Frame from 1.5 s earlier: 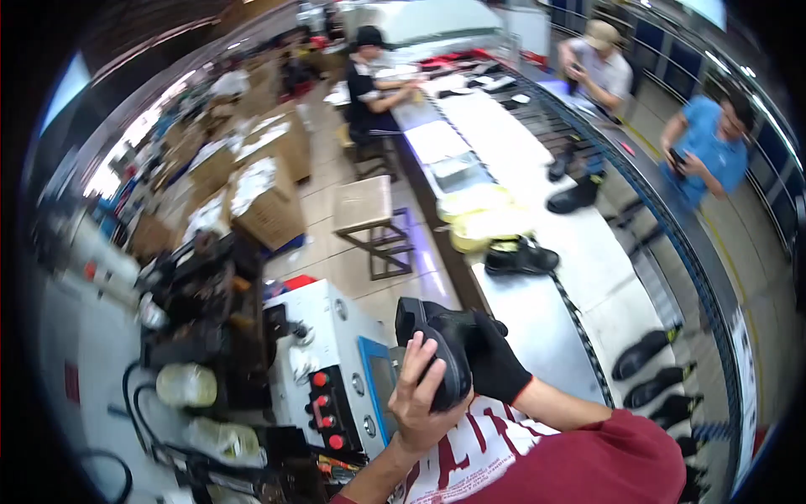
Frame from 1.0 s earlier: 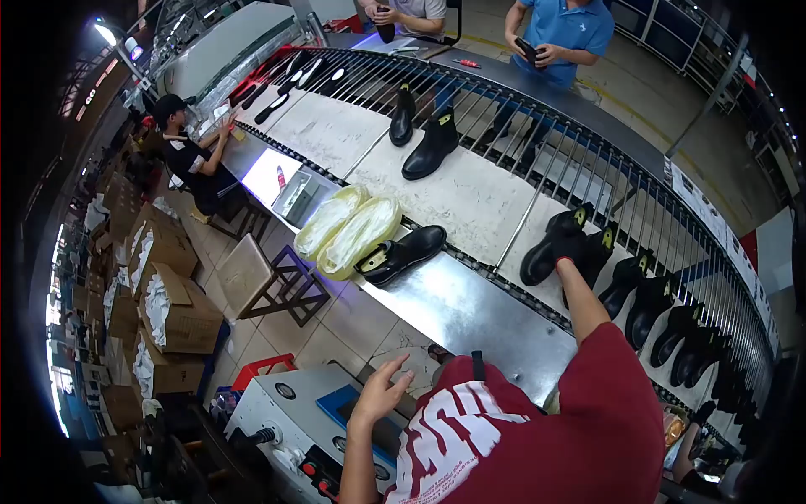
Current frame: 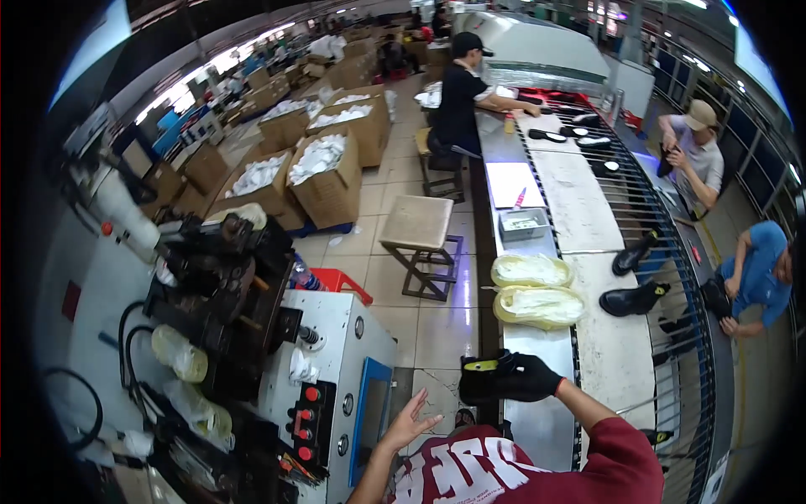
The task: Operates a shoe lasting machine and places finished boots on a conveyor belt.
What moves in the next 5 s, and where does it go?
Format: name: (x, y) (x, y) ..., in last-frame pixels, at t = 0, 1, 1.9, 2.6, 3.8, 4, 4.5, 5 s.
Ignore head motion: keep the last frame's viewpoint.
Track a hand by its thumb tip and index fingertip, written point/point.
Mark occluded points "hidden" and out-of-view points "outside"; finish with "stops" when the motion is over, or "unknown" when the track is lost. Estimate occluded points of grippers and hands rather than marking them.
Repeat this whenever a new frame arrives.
black ankle boot: (494, 378) (173, 470) (161, 462) stops
black ankle boot: (632, 300) (632, 300) (632, 300) (632, 300) (581, 359) (562, 338) (558, 340) (554, 342)
black ankle boot: (633, 253) (633, 253) (633, 253) (633, 253) (633, 253) (633, 253) (648, 284) (639, 318)
left hand: (437, 410)/(427, 391) (172, 460)/(172, 468) (238, 481)/(227, 475) (386, 449)/(389, 448) (538, 389)/(560, 355) (535, 372)/(549, 341) (519, 380)/(528, 352) (531, 369)/(539, 347)
right hand: (506, 383)/(504, 370) (357, 348)/(354, 352) (327, 446)/(325, 442) (510, 363)/(514, 363) (586, 362)/(578, 373) (580, 334)/(585, 334) (643, 271)/(654, 279) (649, 312)/(651, 313)

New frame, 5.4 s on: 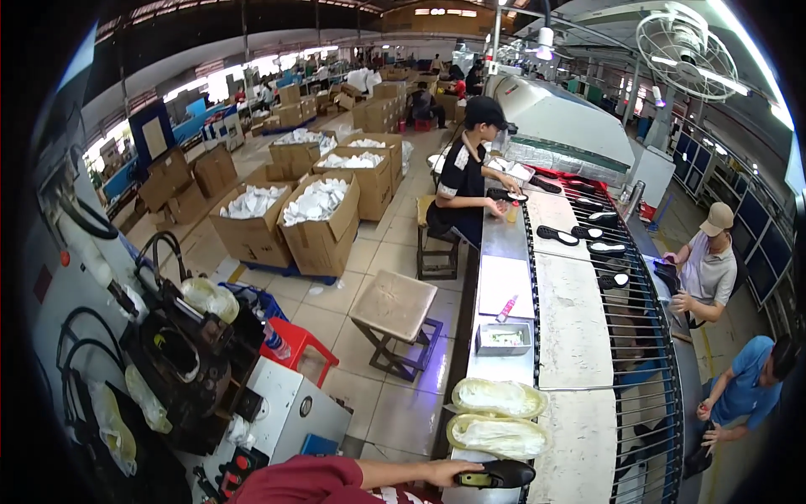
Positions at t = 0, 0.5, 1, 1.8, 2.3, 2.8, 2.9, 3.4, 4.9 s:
black ankle boot: hidden hidden hidden hidden hidden hidden outside outside (247, 400)
black ankle boot: (170, 349) (170, 349) (170, 349) (181, 335) (283, 382) outside outside outside hidden
left hand: (460, 486)/(485, 466) (389, 460)/(401, 439) (204, 364)/(199, 357) (212, 367)/(207, 360) (252, 344)/(257, 319) outside outside (461, 501)/(480, 493) (260, 403)/(235, 373)
right hand: outside outside/(545, 496) (206, 336)/(210, 307) (180, 320)/(195, 317) (337, 456)/(349, 420) outside outside outside (316, 429)/(316, 398)

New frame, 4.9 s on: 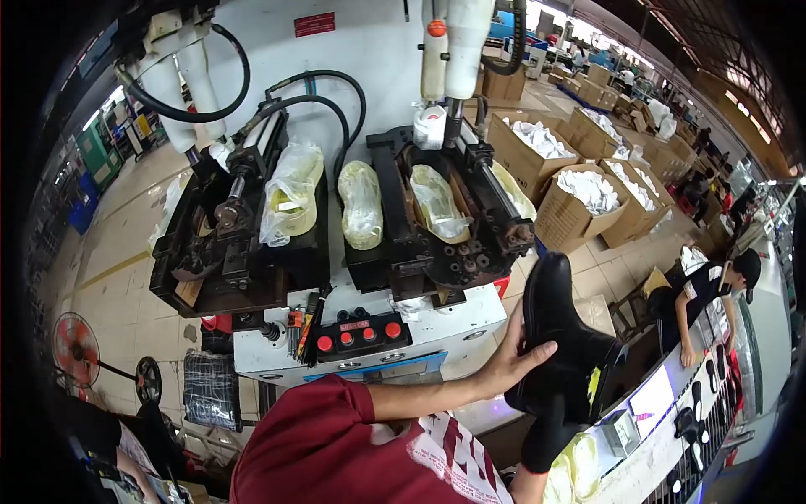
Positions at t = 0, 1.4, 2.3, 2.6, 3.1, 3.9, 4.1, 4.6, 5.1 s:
black ankle boot: (208, 189) (208, 189) (208, 189) (208, 189) (208, 189) (208, 189) (208, 189) (208, 189) (243, 220)
black ankle boot: (560, 343) (449, 182) (433, 173) stops
left hand: (553, 347)/(531, 295) (445, 377)/(452, 374) (342, 435)/(342, 429) (342, 448)/(342, 445) (333, 427)/(331, 425) (285, 416)/(284, 415) (260, 382)/(270, 385) (207, 279)/(210, 269) (243, 270)/(246, 264)
right hand: (549, 394)/(569, 373) (452, 199)/(459, 192) (416, 363)/(413, 344) (453, 434)/(458, 429) (427, 402)/(431, 401) (352, 390)/(351, 390) (335, 368)/(332, 368) (211, 243)/(223, 226) (240, 232)/(271, 213)

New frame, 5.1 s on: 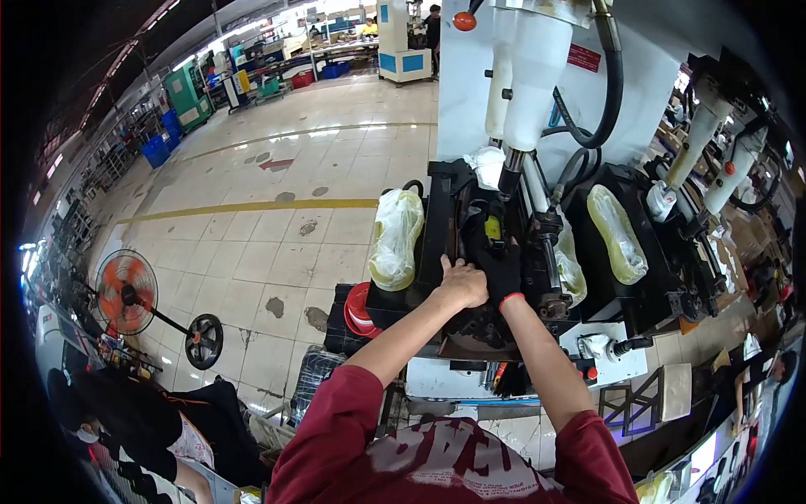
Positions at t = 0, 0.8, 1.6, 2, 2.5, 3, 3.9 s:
black ankle boot: (487, 237) (548, 329) outside outside outside stops
black ankle boot: hidden hidden outside outside outside (660, 471) (462, 230)
left hand: (479, 293)/(473, 284) (490, 278)/(487, 264) outside (593, 498)/(594, 501) (624, 456)/(627, 454) (628, 476)/(631, 461) (477, 235)/(456, 227)
right hand: (479, 249)/(508, 235) (578, 365)/(580, 339) unknown

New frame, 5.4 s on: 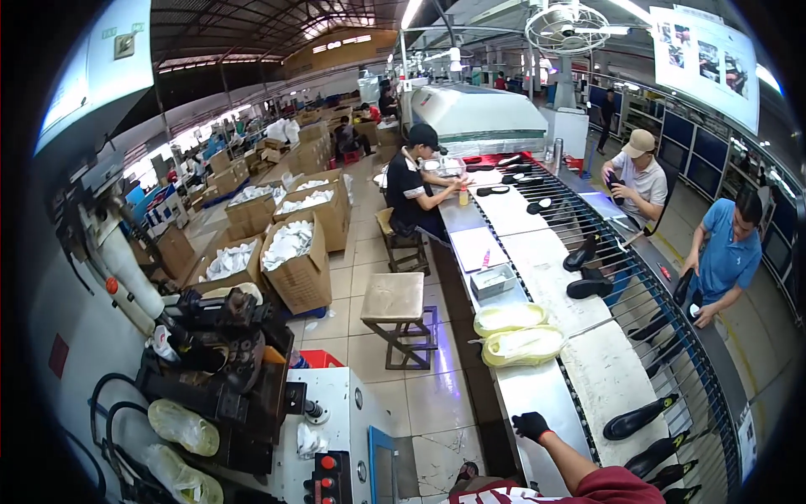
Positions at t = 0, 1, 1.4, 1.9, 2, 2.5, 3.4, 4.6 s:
black ankle boot: (588, 287) (588, 287) (588, 287) (588, 287) (588, 287) (590, 295) (596, 317) (559, 435)
black ankle boot: (581, 253) (581, 253) (581, 253) (581, 253) (581, 253) (581, 253) (581, 253) (628, 309)
left hand: (412, 502)/(417, 501) (483, 391)/(486, 390) (525, 384)/(527, 385) (525, 402)/(508, 400) (528, 404)/(517, 404) (580, 282)/(569, 285) (600, 280)/(598, 267) (629, 312)/(628, 305)
right hand: (515, 420)/(515, 428) (548, 410)/(540, 423) (549, 401)/(538, 411) (557, 413)/(544, 415) (557, 416)/(545, 417) (545, 445)/(540, 443) (618, 295)/(614, 284) (589, 420)/(600, 420)

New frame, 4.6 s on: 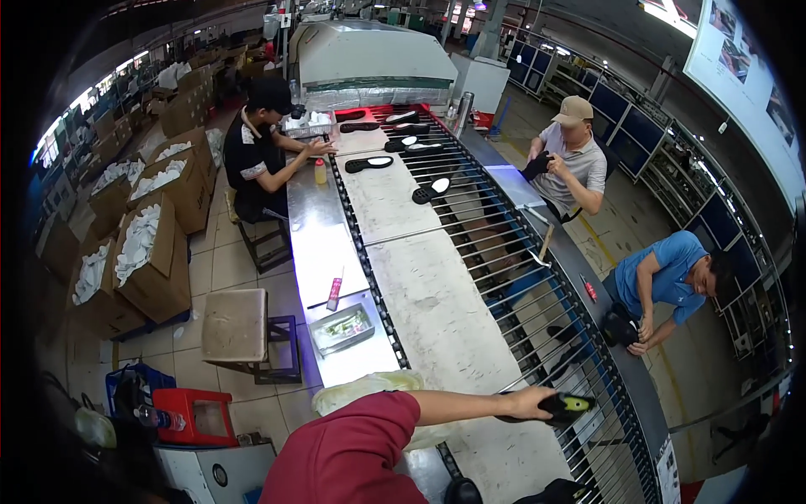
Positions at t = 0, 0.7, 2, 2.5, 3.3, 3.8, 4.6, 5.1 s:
black ankle boot: (548, 407) outside hidden hidden hidden hidden hidden outside
left hand: (549, 416)/(550, 400) outside unknown
right hand: outside outside (161, 484)/(157, 476) (157, 472)/(162, 477) unknown

